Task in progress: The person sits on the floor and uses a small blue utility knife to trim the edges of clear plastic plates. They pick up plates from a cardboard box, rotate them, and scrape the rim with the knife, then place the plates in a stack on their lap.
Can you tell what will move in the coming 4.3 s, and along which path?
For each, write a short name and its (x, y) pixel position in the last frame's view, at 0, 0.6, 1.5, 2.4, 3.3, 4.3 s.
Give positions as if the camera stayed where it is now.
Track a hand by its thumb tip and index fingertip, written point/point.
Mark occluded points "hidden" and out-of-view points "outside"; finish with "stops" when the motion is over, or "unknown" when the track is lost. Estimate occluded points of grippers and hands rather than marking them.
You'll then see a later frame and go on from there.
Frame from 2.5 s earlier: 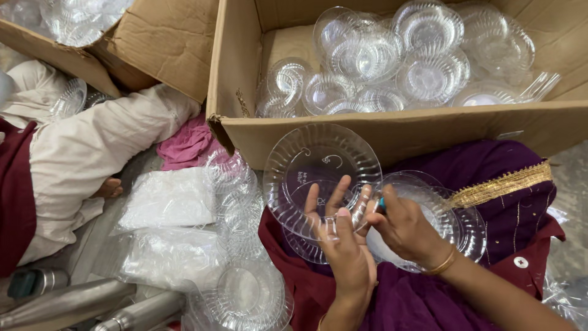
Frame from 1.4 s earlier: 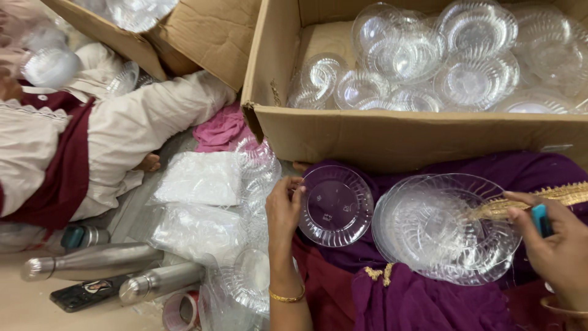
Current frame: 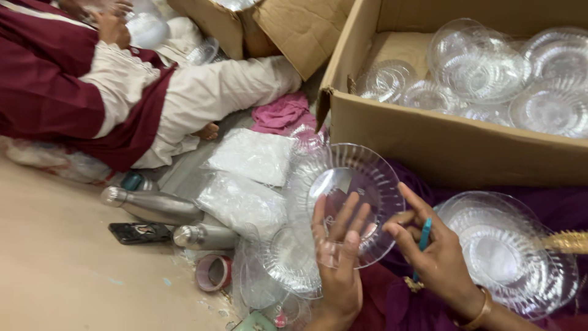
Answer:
blue utility knife: (424, 239) (424, 220) (420, 227) (424, 225) (418, 231) (396, 238)
left hand: (353, 232)/(323, 196) (338, 233)/(332, 205) (345, 235)/(342, 209) (348, 238)/(344, 210) (349, 235)/(342, 206) (346, 230)/(339, 203)
right hand: (392, 231)/(400, 187) (399, 276)/(417, 226) (389, 277)/(413, 231) (392, 282)/(415, 227) (391, 273)/(409, 230) (371, 266)/(393, 231)

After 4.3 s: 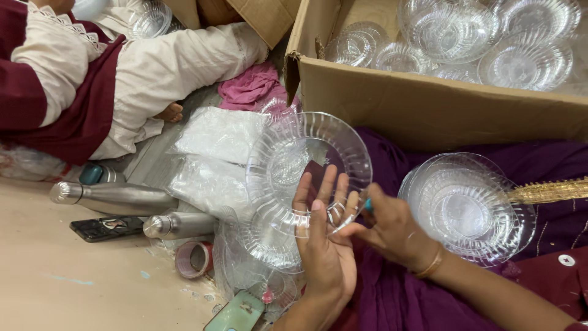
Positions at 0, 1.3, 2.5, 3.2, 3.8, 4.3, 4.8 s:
blue utility knife: (367, 204) (548, 169) (488, 172) (471, 164) (444, 177) (526, 144) (546, 175)
clear plastic plate: (310, 175) (431, 147) (410, 139) (394, 138) (381, 138) (401, 125) (456, 167)
left hand: (315, 201)/(308, 175) (445, 177)/(471, 158) (418, 172)/(445, 156) (407, 163)/(429, 146) (395, 166)/(418, 146) (406, 155)/(429, 141) (405, 153)/(395, 117)
right hand: (344, 233)/(365, 198) (482, 211)/(530, 170) (460, 200)/(473, 166) (422, 207)/(458, 165) (407, 202)/(442, 171) (488, 147)/(495, 127) (511, 161)/(526, 116)

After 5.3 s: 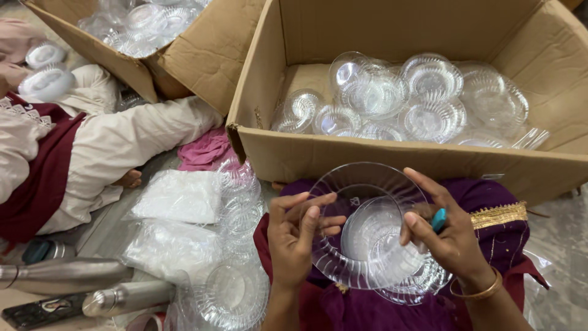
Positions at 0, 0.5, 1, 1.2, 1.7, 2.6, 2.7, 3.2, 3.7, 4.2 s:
blue utility knife: (437, 221) (458, 212) (446, 240) (442, 236) (426, 246) (530, 147) (487, 101) (433, 89) (515, 91) (456, 227)
clear plastic plate: (369, 225) (397, 194) (364, 205) (369, 208) (365, 206) (403, 247) stops
clear plastic plate: hidden hidden hidden hidden hidden hidden hidden hidden (449, 58) (398, 217)
clear plastic plate: hidden hidden hidden hidden hidden hidden hidden hidden (450, 81) (398, 217)
clear plastic plate: hidden hidden hidden hidden hidden hidden hidden hidden (455, 79) (401, 218)
left hand: (312, 208)/(305, 194) (416, 253)/(366, 187) (355, 227)/(341, 195) (361, 232)/(348, 198) (358, 232)/(342, 200) (353, 139)/(360, 131) (356, 103)/(361, 95) (366, 111)/(359, 103) (364, 100)/(367, 86) (349, 205)/(360, 201)
right hand: (409, 218)/(411, 174) (429, 200)/(434, 171) (412, 263)/(432, 238) (405, 280)/(432, 235) (399, 271)/(411, 242) (504, 147)/(517, 149) (466, 108)/(473, 104) (412, 105)/(424, 80) (479, 84)/(477, 89) (426, 224)/(422, 215)

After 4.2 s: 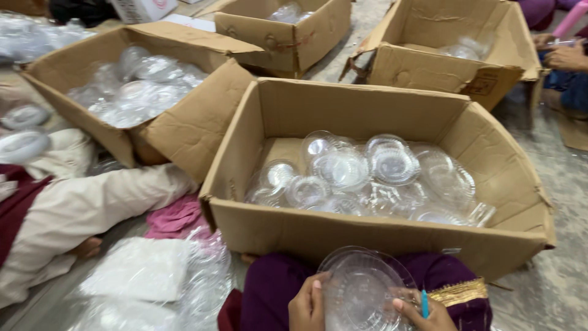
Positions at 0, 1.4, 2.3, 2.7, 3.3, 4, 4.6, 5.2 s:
blue utility knife: (424, 303) (440, 317) (444, 316) (455, 314) outside outside outside outside
clear plastic plate: (363, 294) (274, 321) stops
clear plastic plate: (367, 292) (378, 306) (387, 289) (386, 286) (342, 271) (341, 272) (379, 281) (368, 277)
clear plastic plate: (369, 294) (382, 316) (392, 298) (403, 292) (477, 289) (486, 302) (458, 325) outside
left hand: (316, 280)/(327, 275) (301, 273)/(302, 255) (299, 271)/(305, 248) (327, 270)/(329, 246) (288, 267)/(279, 257) (288, 273)/(277, 260) (326, 286)/(315, 269) (320, 284)/(308, 269)
right hand: (395, 300)/(392, 290) (416, 307)/(407, 297) (421, 295)/(412, 285) (430, 296)/(424, 284) (503, 304)/(499, 294) (518, 320)/(524, 313) outside/(453, 311) (530, 323)/(526, 303)

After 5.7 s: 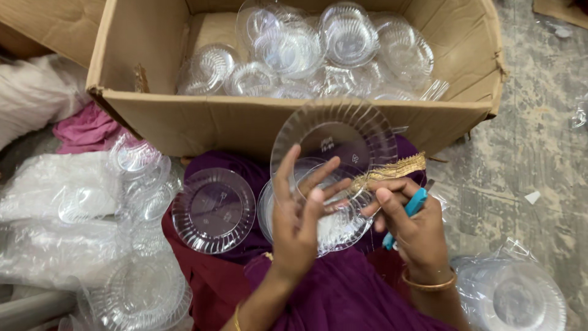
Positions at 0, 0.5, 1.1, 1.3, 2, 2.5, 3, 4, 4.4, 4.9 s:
blue utility knife: (411, 210) (377, 182) (461, 195) (464, 193) (479, 186) (385, 221) (382, 215) (363, 212) (360, 214) (399, 203)
clear plastic plate: (334, 154) (212, 142) (229, 144) (244, 149) (281, 150) (316, 167) (325, 169) (316, 157) (322, 148) (296, 224)
clear plastic plate: (317, 208) (319, 209) (397, 157) (406, 153) stops
left hand: (318, 190)/(296, 148) (205, 180)/(185, 145) (221, 178)/(205, 144) (235, 180)/(221, 146) (268, 180)/(255, 146) (292, 195)/(263, 155) (304, 195)/(275, 158) (305, 187)/(268, 157) (311, 183)/(279, 150) (223, 183)/(199, 160)
right hand: (385, 193)/(375, 189) (363, 191)/(371, 180) (445, 178)/(447, 172) (450, 174)/(457, 170) (461, 171)/(485, 166) (343, 253)/(373, 223) (347, 246)/(365, 201) (345, 223)/(353, 200) (349, 224)/(347, 204) (387, 197)/(388, 211)

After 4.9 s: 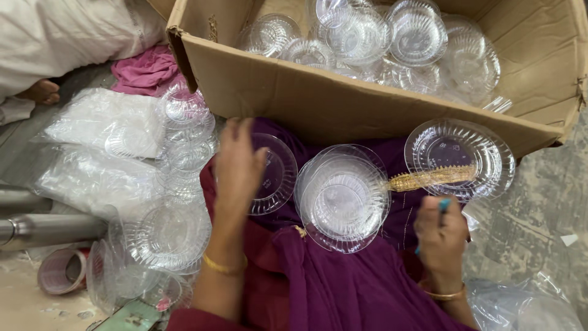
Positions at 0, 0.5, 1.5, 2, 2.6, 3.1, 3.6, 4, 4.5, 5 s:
blue utility knife: (441, 210) (405, 201) (442, 214) (455, 210) (451, 211) (433, 215) (430, 211) (425, 205) (413, 202) (439, 194)
clear plastic plate: (257, 175) (320, 160) (373, 161) (392, 169) (391, 168) (379, 161) (382, 154) (381, 147) (379, 140) (392, 144)
left hand: (267, 152)/(250, 124) (276, 134)/(277, 120) (357, 189)/(359, 149) (369, 195)/(374, 157) (368, 193)/(374, 158) (359, 188)/(365, 153) (367, 183)/(365, 146) (374, 177)/(365, 140) (378, 172)/(363, 138) (377, 173)/(373, 140)
right hand: (430, 201)/(425, 216) (388, 189)/(382, 173) (409, 233)/(425, 216) (415, 250)/(444, 212) (410, 244)/(439, 216) (399, 238)/(418, 220) (393, 232)/(417, 211) (397, 221)/(411, 192) (382, 209)/(406, 191) (397, 208)/(426, 189)

